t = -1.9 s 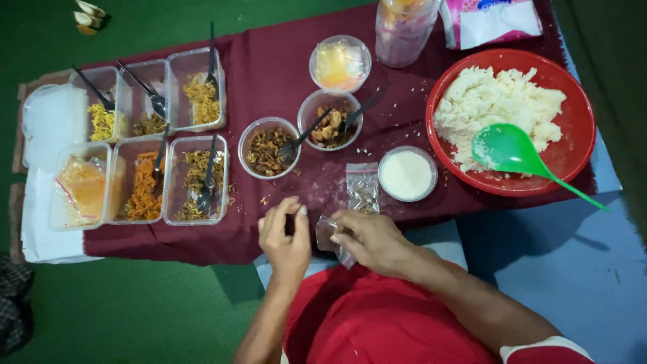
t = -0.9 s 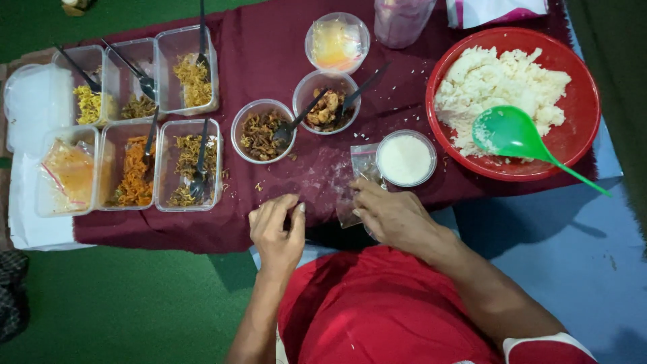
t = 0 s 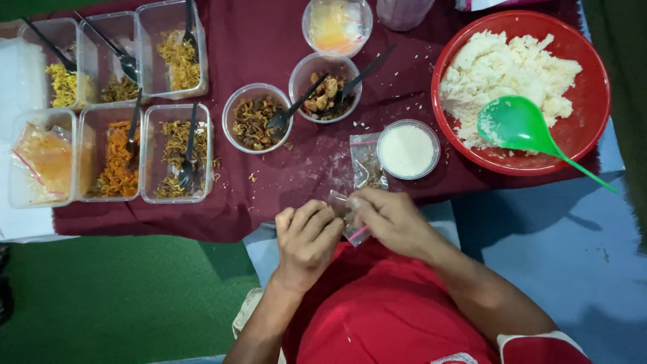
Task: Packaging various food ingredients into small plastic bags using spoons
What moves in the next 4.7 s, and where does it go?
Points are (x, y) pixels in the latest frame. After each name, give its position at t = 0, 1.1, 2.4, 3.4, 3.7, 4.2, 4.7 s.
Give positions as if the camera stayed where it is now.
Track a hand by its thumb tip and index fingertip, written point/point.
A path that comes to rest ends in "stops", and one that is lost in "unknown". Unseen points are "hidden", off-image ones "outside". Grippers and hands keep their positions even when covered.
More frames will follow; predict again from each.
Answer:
small clear zip bag: (348, 217) (318, 167) (306, 184) (307, 182) (300, 182) (305, 185) (317, 169)
left hand: (343, 219)/(342, 224) (317, 180)/(317, 178) (334, 194)/(312, 163) (336, 182)/(315, 167) (325, 176)/(310, 173) (323, 173)/(311, 180) (329, 158)/(324, 146)
right hand: (355, 202)/(345, 207) (386, 183)/(382, 177) (313, 187)/(317, 188) (317, 179)/(313, 183) (317, 185)/(312, 175) (313, 187)/(315, 177) (313, 173)/(322, 174)

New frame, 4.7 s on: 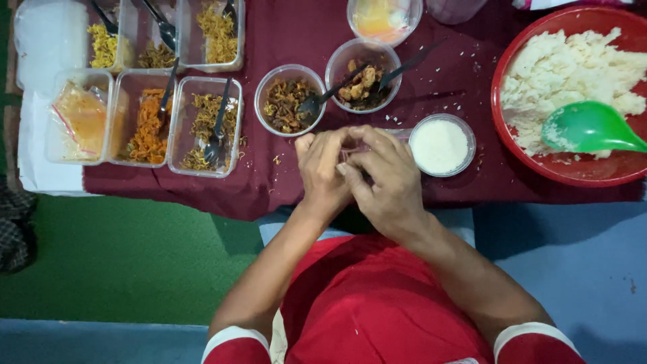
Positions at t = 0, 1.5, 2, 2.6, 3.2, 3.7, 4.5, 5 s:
small clear zip bag: (345, 159) hidden (348, 160) (352, 159) (366, 153) (362, 154) stops
black plastic spork: (398, 71) (398, 71) (398, 71) (398, 71) (398, 71) (398, 71) (389, 68) (385, 76)
left hand: (358, 149)/(355, 136) (371, 155)/(362, 139) (375, 171)/(363, 151) (375, 174)/(371, 155) (385, 165)/(373, 159) (387, 162)/(367, 163) (385, 159)/(366, 158) (385, 159)/(367, 158)
right hand: (341, 162)/(350, 164) (343, 158)/(351, 162) (339, 172)/(347, 157) (349, 177)/(348, 166) (366, 108)/(370, 96) (338, 58)/(330, 41) (424, 47)/(436, 23) (386, 71)/(400, 44)

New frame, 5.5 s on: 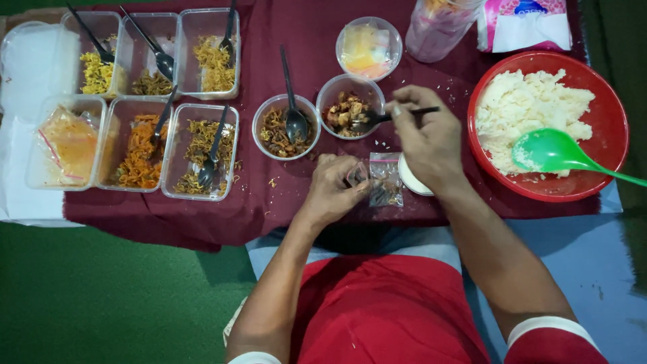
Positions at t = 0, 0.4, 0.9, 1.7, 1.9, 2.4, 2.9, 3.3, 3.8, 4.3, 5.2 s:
black plastic spork: (392, 115) (397, 111) (389, 111) (387, 113) (388, 111) (392, 109) (411, 127) (408, 154) (398, 158) (381, 162) (364, 165)
left hand: (378, 181)/(361, 180) (376, 182)/(360, 181) (378, 179)/(360, 182) (375, 178)/(362, 181) (376, 178)/(362, 181) (376, 179)/(363, 180) (379, 178)/(360, 178) (362, 175)/(350, 167) (360, 174)/(354, 169) (366, 180)/(356, 164) (364, 178)/(352, 154)
right hand: (396, 107)/(397, 93) (399, 101)/(398, 90) (388, 108)/(386, 101) (384, 112)/(385, 105) (390, 106)/(392, 101) (400, 102)/(400, 99) (424, 122)/(422, 119) (417, 153)/(417, 145) (399, 162)/(400, 154) (380, 166)/(377, 159) (365, 171)/(359, 162)

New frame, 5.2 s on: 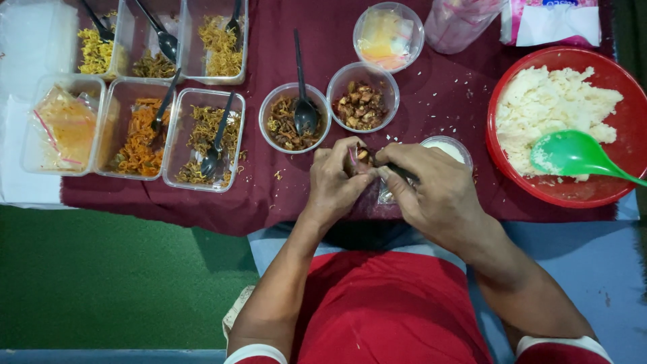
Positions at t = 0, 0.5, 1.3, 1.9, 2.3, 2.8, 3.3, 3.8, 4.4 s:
black plastic spork: (390, 167) (388, 165) (388, 167) (399, 159) (406, 157) (394, 170) (423, 134) (404, 96) (399, 93)
left hand: (374, 174)/(363, 148) (369, 172)/(362, 153) (364, 167)/(361, 155) (372, 170)/(360, 157) (376, 175)/(363, 157) stops
right hand: (380, 169)/(374, 159) (381, 167)/(373, 158) (383, 168)/(380, 162) (397, 157)/(396, 154) (404, 152)/(407, 152) (390, 168)/(390, 165) (430, 130)/(429, 126) (408, 97)/(402, 90) (402, 90)/(396, 84)

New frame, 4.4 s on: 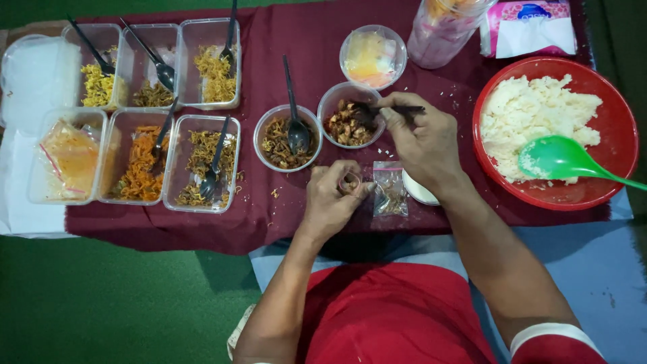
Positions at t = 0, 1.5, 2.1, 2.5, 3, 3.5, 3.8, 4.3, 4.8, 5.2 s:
black plastic spork: (384, 111) (378, 123) (390, 120) (407, 127) (409, 160) (387, 183) (380, 196) (382, 198) (385, 203) (388, 201)
left hand: (372, 184)/(360, 174) (371, 183)/(359, 172) (373, 183)/(362, 175) (373, 183)/(362, 177) (366, 182)/(359, 170) (364, 189)/(364, 174) stops
right hand: (387, 108)/(381, 103) (377, 117)/(375, 118) (399, 106)/(397, 107) (418, 113)/(416, 114) (421, 148)/(418, 148) (383, 183)/(383, 176) (374, 195)/(375, 193) (379, 199)/(378, 198) (380, 203)/(382, 200) (386, 202)/(388, 198)

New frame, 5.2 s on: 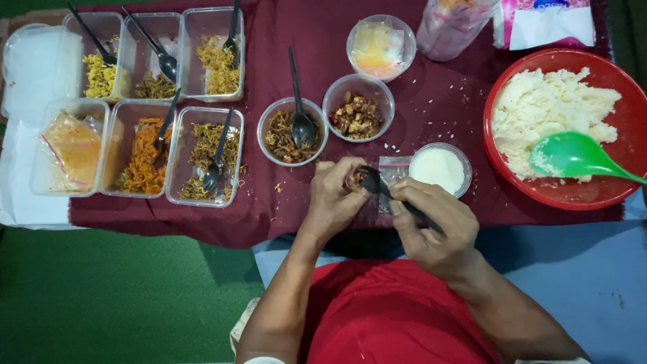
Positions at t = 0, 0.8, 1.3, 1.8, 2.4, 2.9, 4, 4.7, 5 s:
black plastic spork: (393, 197) (387, 196) (381, 201) (389, 206) (403, 195) (392, 190) (386, 104) (381, 109) (380, 107)
right hand: (390, 198)/(393, 195) (383, 197)/(382, 193) (380, 212)/(374, 210) (385, 212)/(381, 210) (399, 196)/(396, 190) (390, 187)/(385, 186) (384, 103)/(376, 101) (378, 100)/(373, 101) (382, 94)/(377, 95)

